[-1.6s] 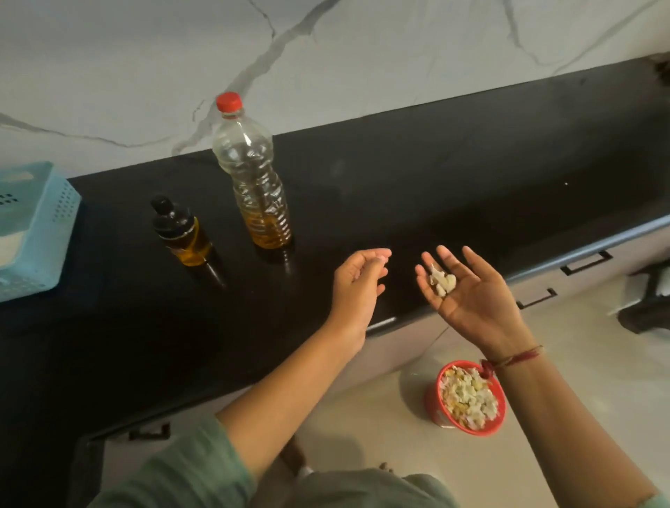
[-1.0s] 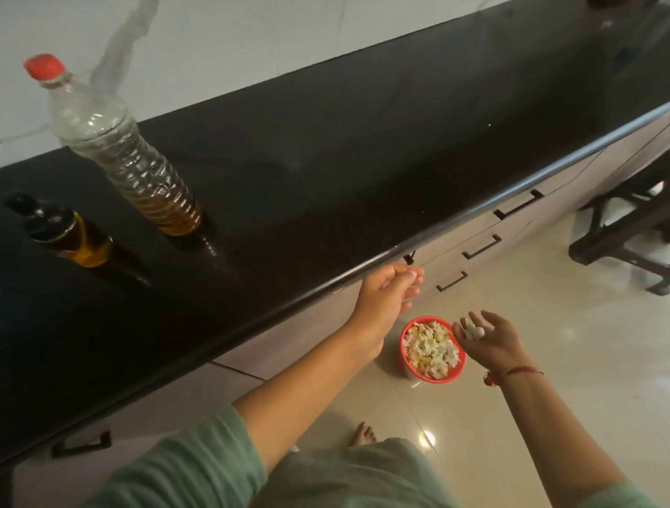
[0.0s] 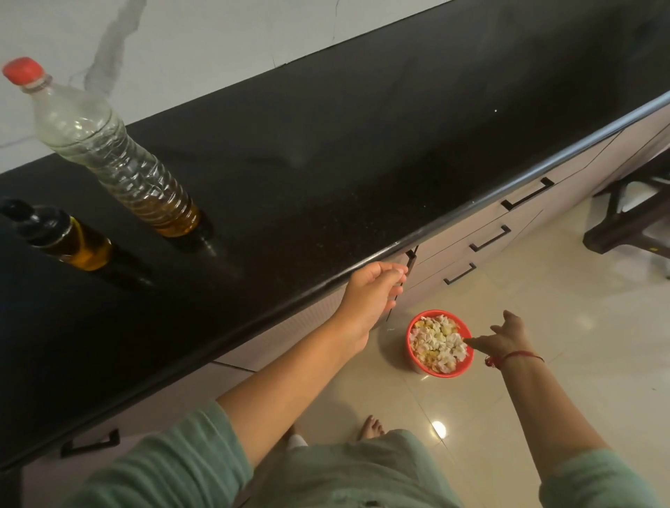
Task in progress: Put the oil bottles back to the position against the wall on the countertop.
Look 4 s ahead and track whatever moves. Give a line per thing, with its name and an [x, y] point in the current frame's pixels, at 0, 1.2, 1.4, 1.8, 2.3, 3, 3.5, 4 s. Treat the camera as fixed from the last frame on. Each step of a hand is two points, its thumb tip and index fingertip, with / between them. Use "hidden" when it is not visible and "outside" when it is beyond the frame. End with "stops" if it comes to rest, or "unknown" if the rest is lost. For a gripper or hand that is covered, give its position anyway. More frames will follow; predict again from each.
tall clear oil bottle with red cap: [117, 162] [117, 162] [117, 162] [117, 162] [111, 159] [131, 160] [125, 161] [71, 128]
left hand: [400, 270]/[409, 267] [17, 225]/[12, 211] outside outside [50, 179]/[38, 148] [56, 188]/[49, 168] [64, 197]/[58, 176] [55, 199]/[48, 178]
right hand: [498, 314]/[488, 331] [172, 181]/[158, 180] [115, 165]/[131, 161] [82, 180]/[125, 147] [71, 190]/[101, 139] [95, 185]/[123, 139] [93, 182]/[119, 143] [44, 150]/[68, 113]

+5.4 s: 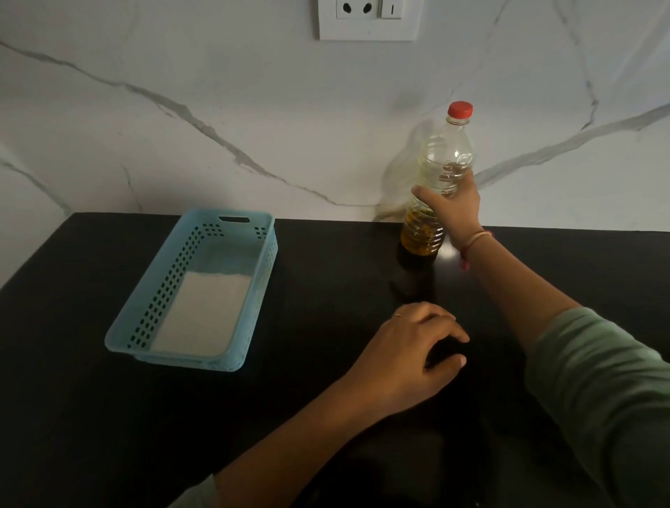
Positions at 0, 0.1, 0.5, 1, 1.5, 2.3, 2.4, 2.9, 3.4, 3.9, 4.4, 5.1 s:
small oil dispenser bottle with black top: [412, 378] [412, 378] [412, 378] [412, 378] [412, 378] [415, 383] [416, 383] [409, 372] [392, 283] [380, 226] [373, 216] [369, 213]
left hand: [464, 356]/[471, 334] [466, 356]/[472, 335] [466, 356]/[473, 334] [467, 357]/[472, 325] [458, 368]/[451, 312] [420, 399]/[432, 336] [418, 399]/[432, 335] [422, 388]/[414, 319] [396, 304]/[375, 248] [381, 246]/[362, 208] [372, 247]/[360, 205] [370, 248]/[354, 200]
right hand: [415, 189]/[441, 166] [414, 188]/[441, 166] [414, 184]/[445, 162] [425, 185]/[464, 161] [455, 284]/[440, 274] [401, 413]/[421, 334] [395, 413]/[415, 331] [388, 397]/[397, 343] [377, 306]/[390, 263] [363, 244]/[379, 213] [358, 232]/[373, 206] [353, 229]/[379, 201]

